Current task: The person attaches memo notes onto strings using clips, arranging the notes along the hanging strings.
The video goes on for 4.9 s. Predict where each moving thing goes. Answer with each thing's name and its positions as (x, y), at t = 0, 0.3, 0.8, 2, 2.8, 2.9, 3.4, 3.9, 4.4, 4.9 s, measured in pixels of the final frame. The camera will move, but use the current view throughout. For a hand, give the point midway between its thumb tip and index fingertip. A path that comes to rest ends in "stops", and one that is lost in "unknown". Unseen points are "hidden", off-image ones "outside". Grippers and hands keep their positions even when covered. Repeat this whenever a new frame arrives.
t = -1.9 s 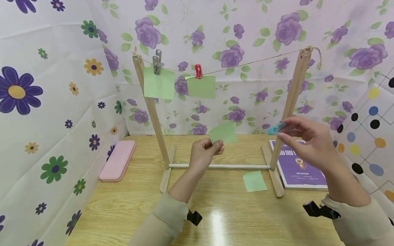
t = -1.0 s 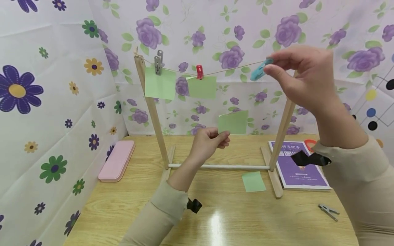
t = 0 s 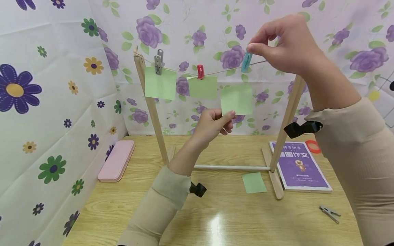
green memo note: (237, 100) (239, 97) (238, 91) (238, 91) (240, 90) (240, 89) stops
blue clothespin: (247, 61) (246, 64) (243, 65) (240, 72) (239, 68) stops
left hand: (230, 119) (232, 116) (231, 112) (231, 111) (230, 112) (230, 112) (232, 114) (231, 151) (239, 173) (244, 187)
right hand: (247, 52) (245, 55) (241, 56) (238, 64) (239, 47) (240, 54) (265, 116) (285, 170) (312, 194) (316, 210)

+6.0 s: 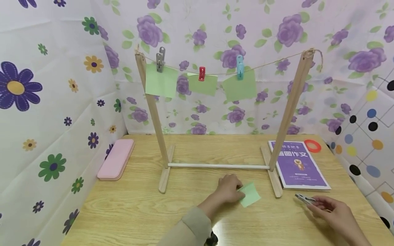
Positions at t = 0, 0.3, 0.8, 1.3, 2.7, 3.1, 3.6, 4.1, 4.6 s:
green memo note: (249, 195) (245, 187) (241, 170) (241, 160) (248, 136) (266, 120) (278, 103) (287, 90) (284, 86)
gray clothespin: (305, 200) (301, 196) (291, 187) (285, 164) (298, 127) (303, 88) (302, 56) (301, 48) (297, 52)
left hand: (240, 190) (238, 184) (231, 169) (228, 155) (234, 141) (244, 124) (252, 111) (259, 100) (258, 97)
right hand: (303, 198) (299, 193) (287, 187) (286, 163) (297, 126) (300, 87) (301, 48) (299, 40) (292, 44)

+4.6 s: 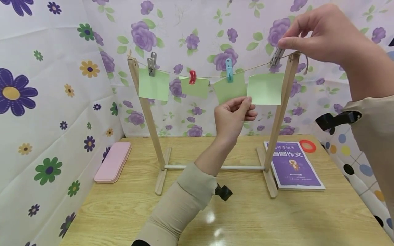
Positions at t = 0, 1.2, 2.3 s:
gray clothespin: (277, 56) (273, 61) (273, 63)
right hand: (279, 48) (274, 53) (270, 58)

